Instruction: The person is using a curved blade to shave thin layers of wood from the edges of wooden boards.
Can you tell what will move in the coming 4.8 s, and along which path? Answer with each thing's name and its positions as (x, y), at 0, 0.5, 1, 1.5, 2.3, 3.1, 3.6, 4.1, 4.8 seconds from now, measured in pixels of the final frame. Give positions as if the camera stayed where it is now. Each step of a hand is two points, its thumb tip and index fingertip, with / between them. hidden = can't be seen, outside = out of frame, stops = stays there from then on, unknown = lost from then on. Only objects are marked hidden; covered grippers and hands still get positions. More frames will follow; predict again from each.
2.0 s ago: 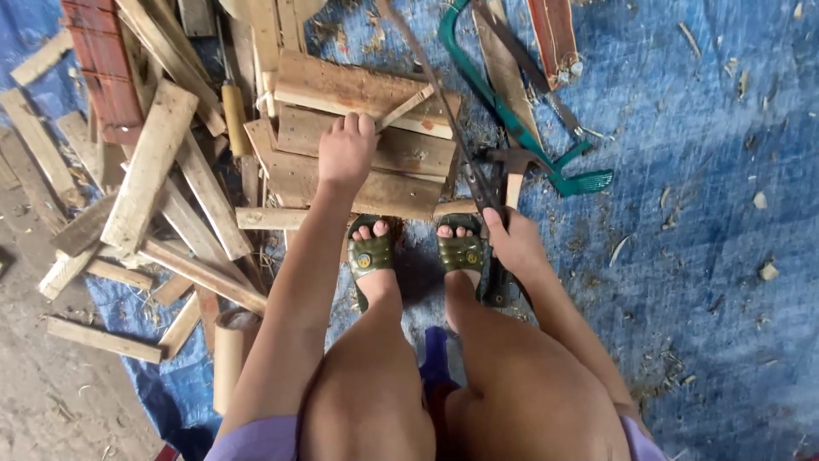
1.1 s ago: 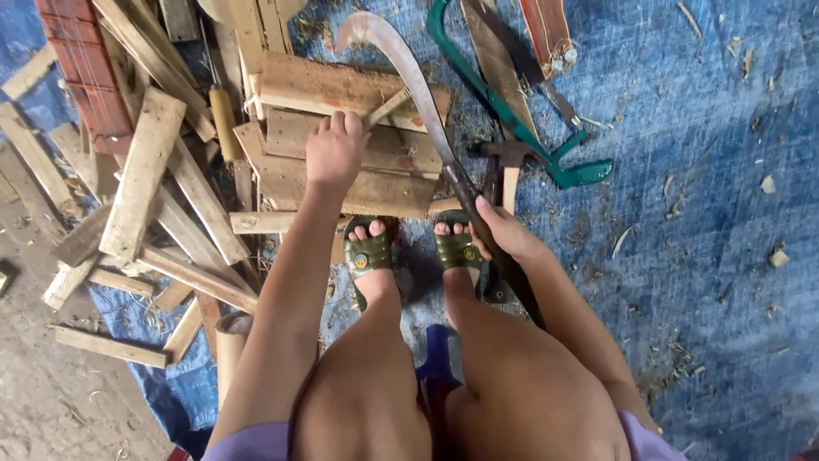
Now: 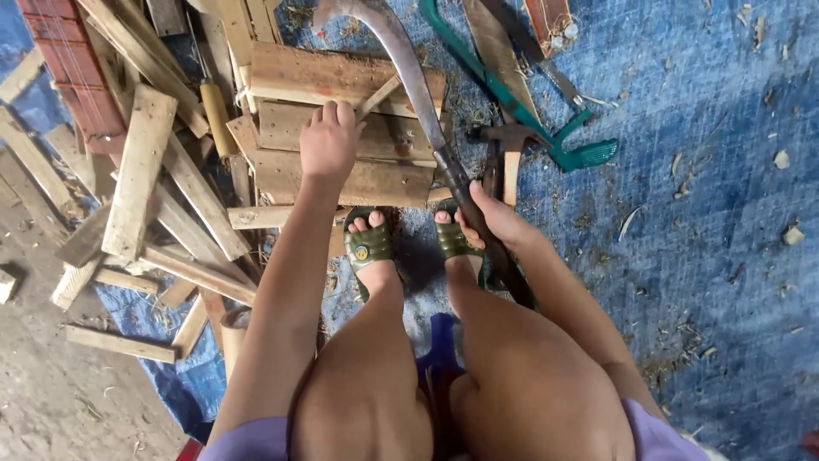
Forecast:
curved billhook blade with dark handle: (439, 147) (445, 142) (437, 135) (445, 133) (435, 124) (433, 121) (430, 118) (428, 116) (434, 131)
short pale wooden slat: (372, 101) (378, 96) (376, 94) (380, 85) (365, 89) stops
left hand: (364, 129)/(342, 115) (366, 126)/(345, 116) (363, 128)/(340, 119) (366, 122)/(345, 107) (341, 125)/(327, 110) stops
right hand: (473, 180)/(461, 229) (470, 180)/(475, 202) (466, 181)/(473, 201) (463, 178)/(468, 194) (457, 182)/(463, 200) (455, 179)/(460, 199) (453, 177)/(459, 196) (453, 177)/(458, 194) (446, 193)/(455, 191)

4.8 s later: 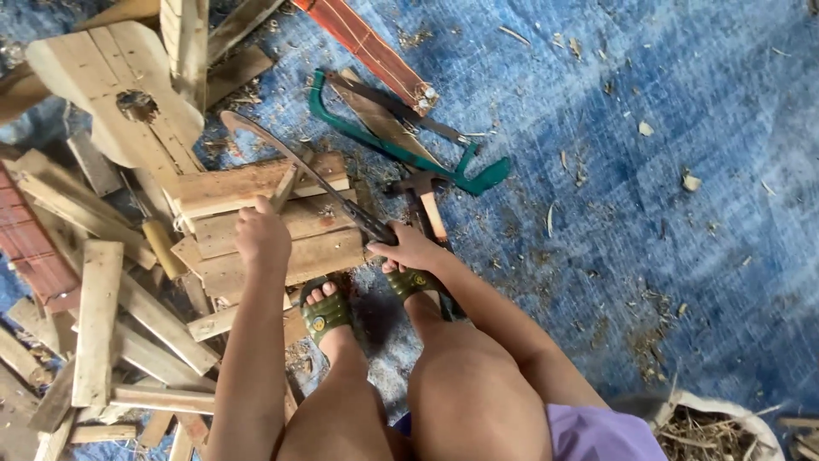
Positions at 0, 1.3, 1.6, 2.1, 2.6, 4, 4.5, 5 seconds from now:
curved billhook blade with dark handle: (342, 201) (350, 201) (350, 203) (343, 180) (344, 211) (351, 160) (343, 194) (365, 155)
right hand: (368, 246)/(380, 243) (378, 239)/(394, 241) (378, 249)/(389, 251) (356, 220)/(374, 225) (369, 222)/(375, 263) (377, 200)/(384, 199) (369, 222)/(385, 246) (380, 214)/(387, 202)

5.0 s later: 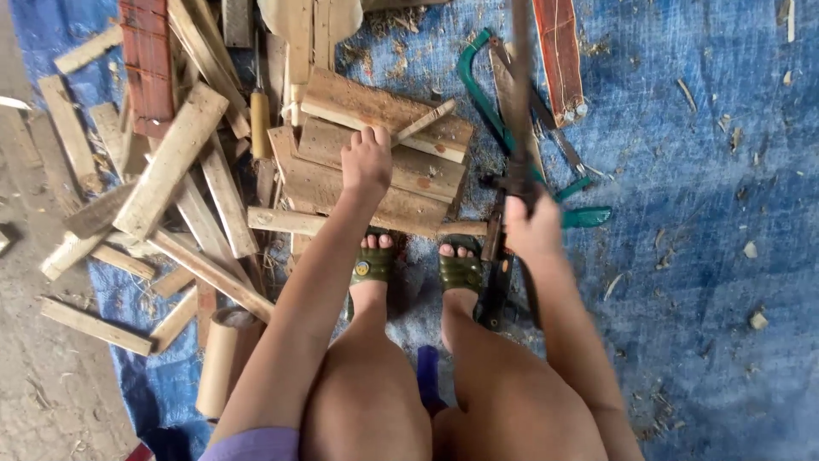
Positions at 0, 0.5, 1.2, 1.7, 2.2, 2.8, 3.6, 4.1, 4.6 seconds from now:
curved billhook blade with dark handle: (521, 143) (462, 175) (464, 172) (466, 166) (464, 172) (513, 154) (463, 181) (477, 177) (461, 176)
right hand: (502, 207)/(509, 198) (476, 208)/(466, 238) (469, 206)/(474, 229) (476, 206)/(468, 230) (471, 216)/(481, 235) (501, 204)/(511, 206) (476, 218)/(466, 245) (466, 213)/(483, 222) (471, 210)/(461, 247)

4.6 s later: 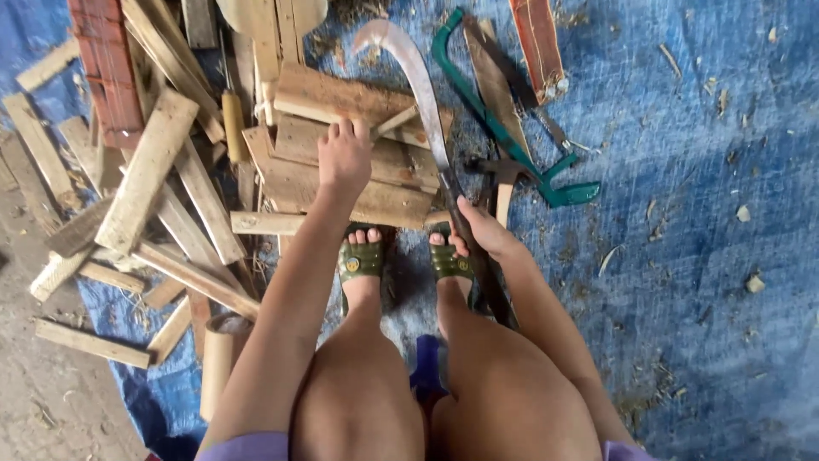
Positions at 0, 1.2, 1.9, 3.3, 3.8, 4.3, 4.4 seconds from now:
right hand: (456, 196)/(449, 235) (454, 199)/(466, 206) (456, 201)/(460, 218) (463, 193)/(474, 214) (460, 197)/(457, 233) (453, 203)/(468, 215) (459, 196)/(476, 208)

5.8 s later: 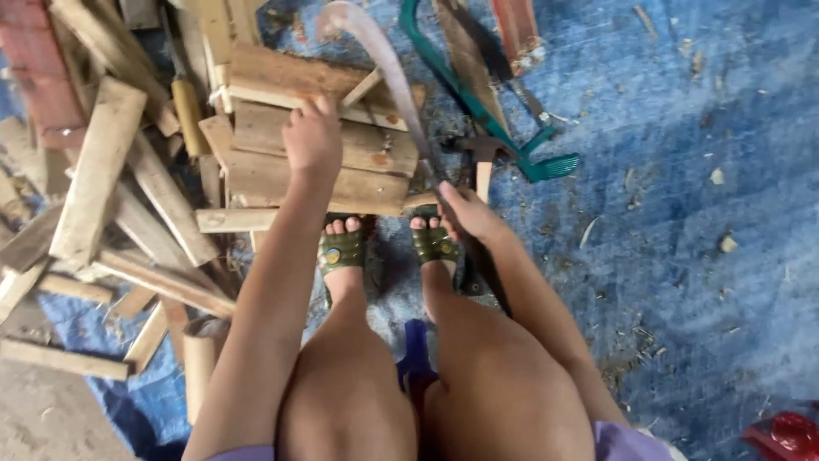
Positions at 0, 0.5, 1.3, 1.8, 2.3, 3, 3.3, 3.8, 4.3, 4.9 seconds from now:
curved billhook blade with dark handle: (424, 147) (462, 147) (429, 137) (419, 147) (430, 136) (422, 153) (425, 142) (426, 149) (426, 152) (433, 154)
short pale wooden slat: (358, 92) (360, 94) (360, 98) (358, 101) (358, 95) (356, 95) (356, 96) (357, 96) (366, 104) (367, 114)
left hand: (338, 130)/(322, 115) (339, 133)/(324, 122) (333, 124)/(326, 125) (330, 126)/(325, 127) (336, 132)/(321, 119) (337, 132)/(322, 119) (337, 132)/(322, 120) (340, 123)/(322, 117) (339, 131)/(336, 128) (343, 148)/(340, 148)
right hand: (443, 182)/(441, 214) (442, 183)/(461, 194) (442, 178)/(445, 202) (433, 191)/(438, 208) (443, 175)/(448, 193) (437, 181)/(436, 219) (438, 178)/(437, 210) (433, 183)/(447, 205) (440, 191)/(442, 213) (447, 193)/(448, 218)

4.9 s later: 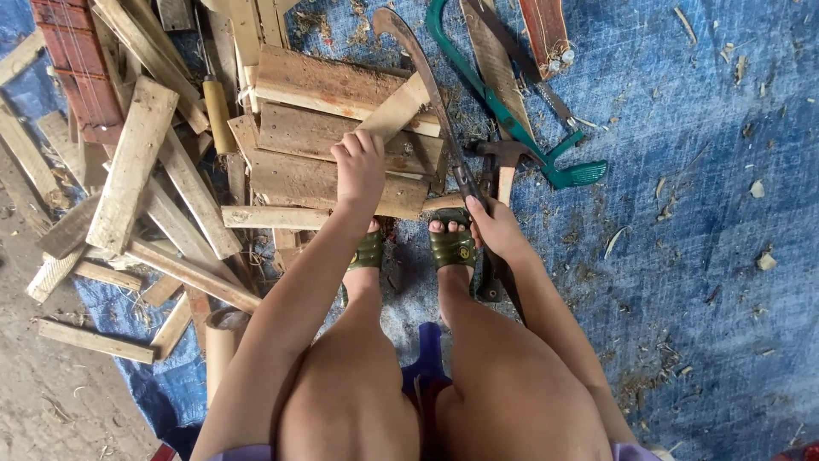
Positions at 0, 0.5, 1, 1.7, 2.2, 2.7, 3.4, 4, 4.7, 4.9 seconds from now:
curved billhook blade with dark handle: (457, 156) (452, 157) (448, 155) (478, 135) (447, 148) (453, 153) (441, 145) (443, 150) (489, 131) (445, 149)
short pale wooden slat: (392, 114) (391, 115) (388, 112) (385, 98) (383, 99) (385, 97) (380, 102) (377, 103) (383, 94) (380, 101)
left hand: (367, 147)/(363, 147) (365, 146)/(364, 149) (357, 143)/(357, 142) (350, 133)/(347, 126) stops
right hand: (469, 196)/(469, 221) (467, 196)/(467, 215) (466, 194)/(472, 209) (479, 180)/(479, 192) (464, 191)/(469, 206) (461, 185)/(472, 203) (457, 185)/(459, 215) (447, 180)/(467, 203) (484, 181)/(476, 214) (460, 187)/(466, 212)

